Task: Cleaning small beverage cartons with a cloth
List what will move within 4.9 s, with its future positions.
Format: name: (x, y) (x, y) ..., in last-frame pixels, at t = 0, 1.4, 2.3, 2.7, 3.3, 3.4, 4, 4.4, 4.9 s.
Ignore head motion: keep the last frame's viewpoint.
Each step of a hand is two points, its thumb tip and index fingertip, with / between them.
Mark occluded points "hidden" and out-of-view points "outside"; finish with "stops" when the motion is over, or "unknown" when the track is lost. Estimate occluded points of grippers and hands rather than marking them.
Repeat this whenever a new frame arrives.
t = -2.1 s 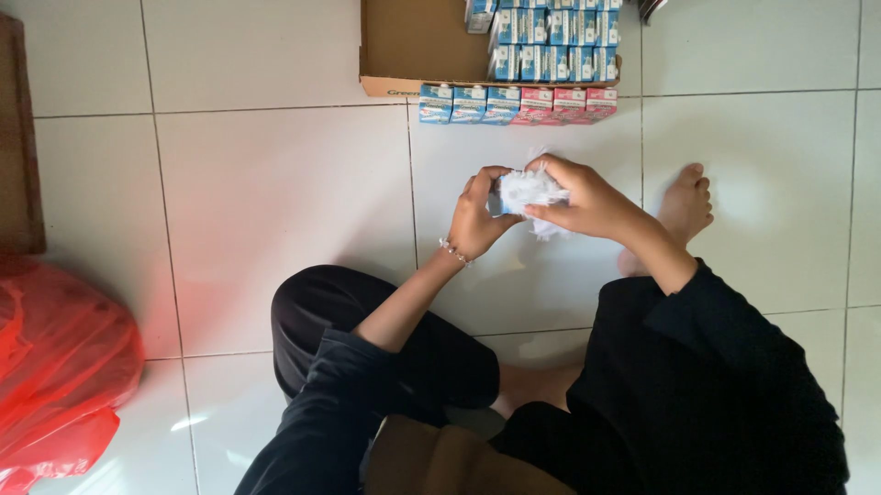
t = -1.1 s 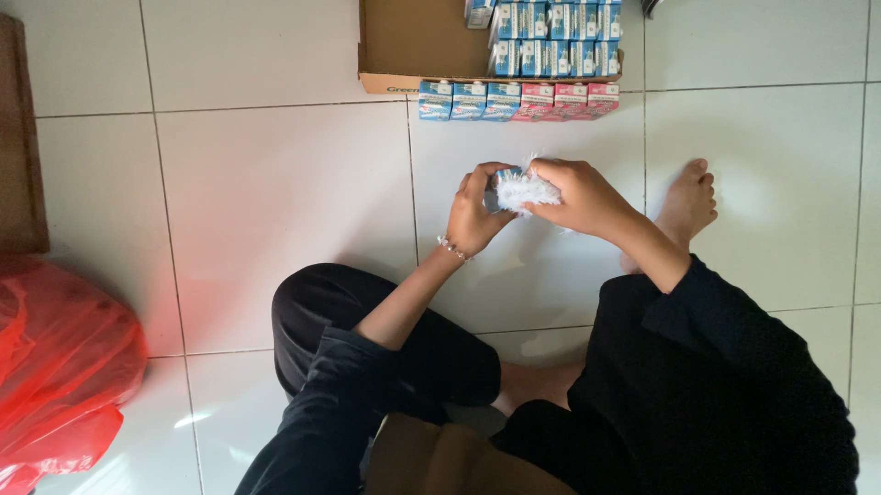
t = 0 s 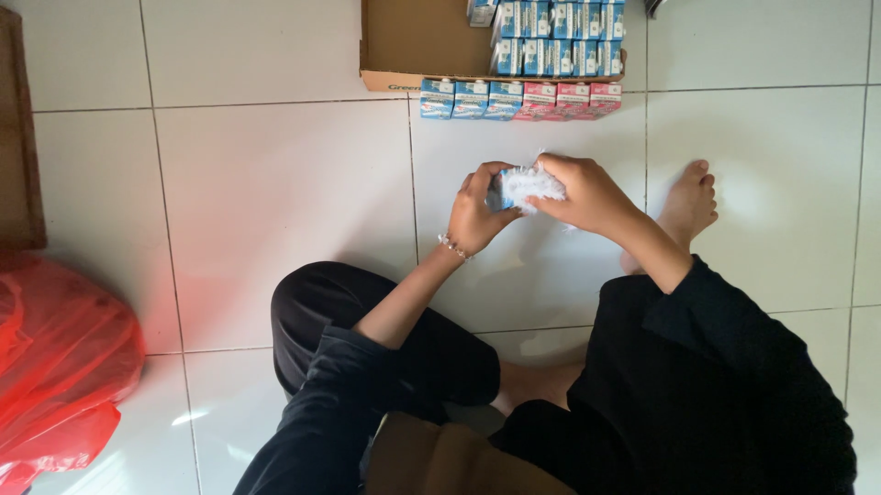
small blue beverage carton: (502, 193) (503, 190) (517, 200) (489, 176) (488, 192) (485, 191) (508, 218) (501, 198) (501, 204)
fluffy white cloth: (531, 187) (529, 187) (537, 176) (539, 188) (514, 207) (515, 217) (517, 201) (521, 231) (528, 198)
left hand: (524, 211)/(509, 167) (523, 210)/(506, 166) (532, 222)/(510, 179) (491, 170)/(484, 146) (466, 151)/(499, 163) (459, 149)/(492, 162) (496, 177)/(514, 197) (482, 160)/(501, 180) (484, 165)/(499, 183)
right hand: (534, 202)/(539, 181) (529, 202)/(536, 185) (531, 189)/(544, 174) (536, 203)/(543, 185) (515, 214)/(517, 203) (518, 227)/(519, 215) (516, 210)/(516, 197) (523, 243)/(517, 229) (524, 214)/(521, 189)

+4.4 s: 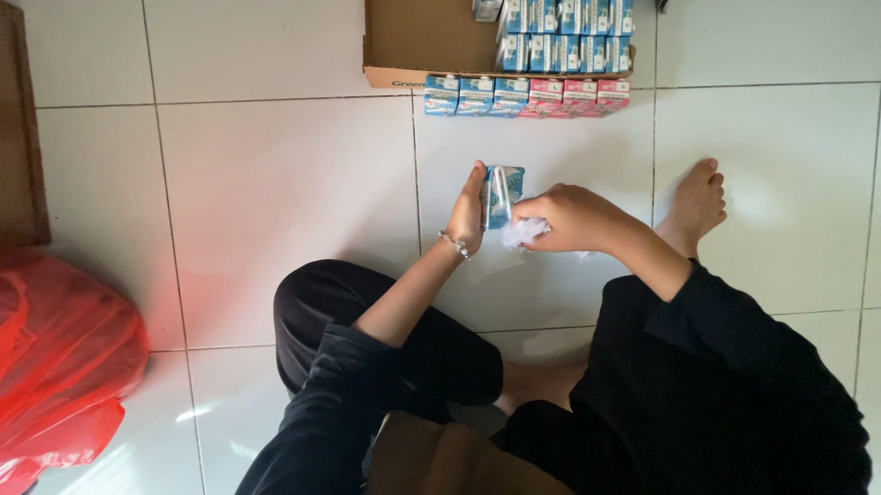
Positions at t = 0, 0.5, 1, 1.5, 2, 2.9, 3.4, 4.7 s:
fluffy white cloth: (524, 231) (531, 197) (539, 220) (529, 178) (547, 174) (551, 177) (552, 178) (540, 180)
left hand: (485, 158)/(505, 179) (487, 163)/(503, 182) (481, 150)/(501, 174) (483, 155)/(502, 178) (464, 153)/(497, 171) (462, 159)/(512, 167) (463, 157)/(520, 163) (497, 173)/(513, 185)
right hand: (526, 242)/(520, 229) (528, 213)/(525, 189) (536, 232)/(532, 210) (542, 201)/(519, 153) (584, 171)/(562, 171) (570, 166)/(561, 166) (539, 195)/(536, 144) (543, 184)/(535, 168)

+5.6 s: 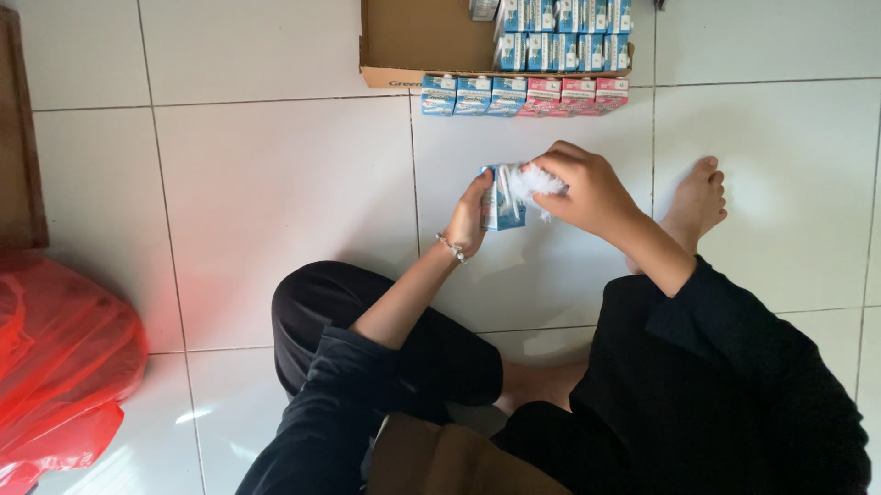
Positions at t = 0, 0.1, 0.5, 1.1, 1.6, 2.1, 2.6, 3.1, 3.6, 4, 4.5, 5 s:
small blue beverage carton: (502, 198) (511, 203) (496, 186) (528, 202) (488, 175) (507, 192) (500, 184) (496, 190) (498, 199) (502, 201) (504, 186) (515, 209)
fluffy white cloth: (535, 183) (542, 176) (538, 208) (546, 172) (540, 202) (514, 207) (557, 179) (534, 197) (528, 226) (539, 205) (552, 203) (532, 177)
left hand: (491, 166)/(506, 177) (502, 171)/(517, 183) (490, 164)/(502, 165) (543, 222)/(524, 180) (489, 154)/(479, 152) (487, 161)/(486, 171) (475, 157)/(508, 166) (478, 167)/(507, 177) (482, 174)/(509, 185) (492, 175)/(513, 198) (483, 160)/(516, 173) (504, 166)/(517, 162)
right hand: (536, 185)/(533, 172) (542, 177)/(542, 165) (543, 215)/(531, 198) (548, 176)/(542, 157) (546, 208)/(536, 188) (510, 215)/(507, 191) (563, 186)/(556, 158) (531, 199)/(527, 177) (525, 229)/(519, 210) (534, 203)/(538, 194) (560, 211)/(550, 188) (534, 184)/(533, 161)

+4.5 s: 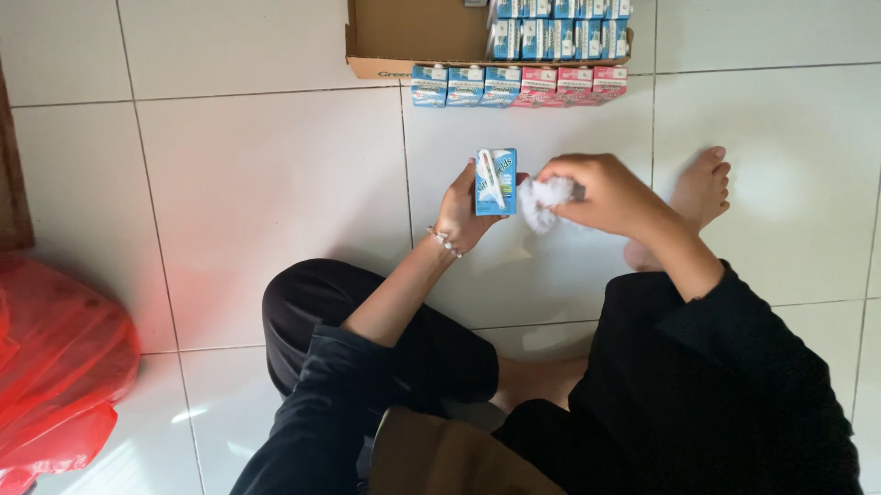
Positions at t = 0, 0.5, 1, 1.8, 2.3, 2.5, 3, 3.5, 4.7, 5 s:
small blue beverage carton: (496, 182) (508, 205) (490, 185) (485, 167) (478, 171) (480, 161) (504, 175) (509, 190) (494, 187) (498, 199)
fluffy white cloth: (544, 199) (523, 173) (505, 242) (536, 177) (521, 195) (530, 198) (560, 141) (530, 165) (498, 202) (508, 195)
left hand: (474, 155)/(508, 167) (496, 161)/(510, 156) (478, 160)/(487, 152) (475, 156)/(487, 162) (461, 154)/(476, 162) (464, 148)/(478, 154) (506, 202)/(480, 143) (514, 210)/(498, 151) (499, 213)/(491, 178) (505, 217)/(491, 182)
right hand: (553, 207)/(542, 184) (526, 179)/(525, 156) (515, 247)/(509, 235) (556, 169)/(525, 159) (542, 197)/(518, 187) (541, 203)/(527, 190) (567, 147)/(561, 122) (534, 176)/(525, 154) (496, 221)/(509, 209) (523, 193)/(510, 193)

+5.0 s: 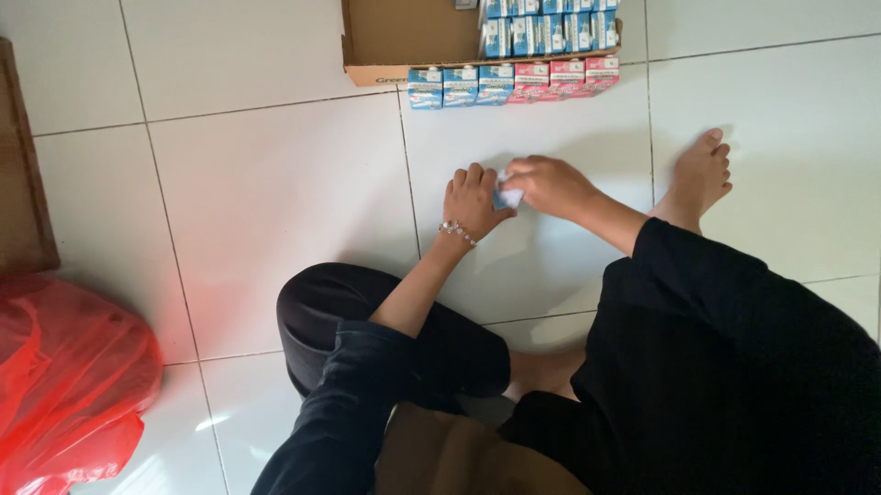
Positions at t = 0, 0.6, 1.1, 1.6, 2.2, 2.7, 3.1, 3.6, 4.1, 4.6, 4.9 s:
small blue beverage carton: (500, 197) (499, 194) (513, 188) (510, 188) (527, 176) (528, 177) (522, 179) (521, 178) (523, 172) (512, 169) (506, 165)
fluffy white cloth: (509, 193) (507, 209) (554, 155) (526, 172) (572, 163) (574, 167) (570, 166) (570, 166) (570, 166) (582, 162) (658, 120)
left hand: (508, 215)/(492, 181) (501, 214)/(495, 183) (509, 213)/(497, 176) (509, 209)/(494, 176) (498, 171)/(503, 178) (504, 179)/(501, 181) (508, 196)/(496, 186) (510, 201)/(495, 183) (526, 214)/(537, 181) (519, 209)/(515, 179) (512, 204)/(502, 171)
right hand: (524, 190)/(511, 190) (523, 200)/(511, 204) (561, 159)/(557, 147) (539, 182)/(521, 167) (572, 136)/(564, 132) (576, 130)/(554, 129) (659, 111)/(681, 145) (734, 107)/(675, 93) (707, 105)/(616, 125) (634, 143)/(614, 159) (692, 130)/(686, 121)

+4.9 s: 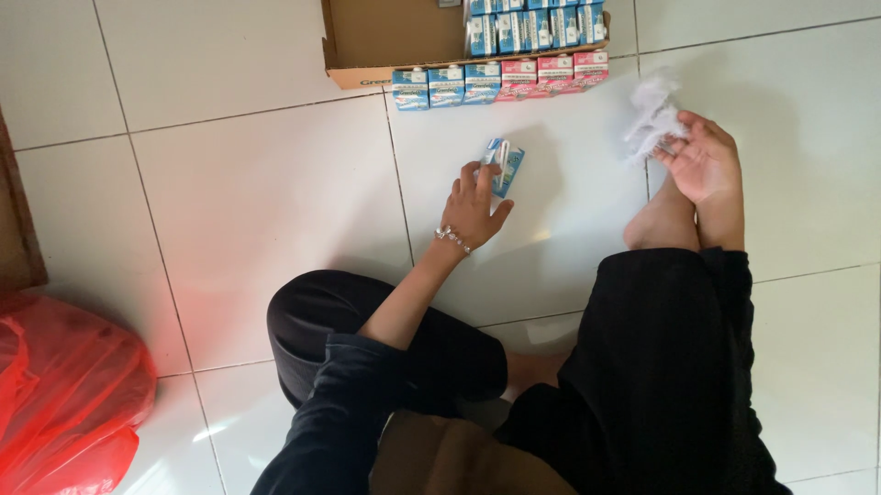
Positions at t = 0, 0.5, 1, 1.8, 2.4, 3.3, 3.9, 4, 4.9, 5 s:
small blue beverage carton: (501, 166) (508, 176) (509, 185) hidden hidden hidden hidden hidden hidden hidden
fluffy white cloth: (654, 117) (605, 167) (538, 165) (524, 162) (521, 155) (492, 172) (509, 164) (506, 160) (506, 152) (506, 149)
left hand: (508, 205)/(497, 173) (509, 214)/(494, 185) (523, 202)/(505, 144) (453, 154)/(493, 128) (453, 151)/(474, 148) (473, 166)/(487, 149) (464, 146)/(495, 147) (454, 140)/(504, 145) (472, 161)/(471, 125) (478, 167)/(478, 132)
right hand: (689, 125)/(683, 117) (654, 155)/(655, 130) (564, 124)/(561, 92) (595, 89)/(589, 80) (593, 85)/(576, 83) (529, 166)/(534, 165) (530, 157)/(531, 146) (531, 171)/(536, 141) (541, 181)/(509, 117) (542, 182)/(512, 111)

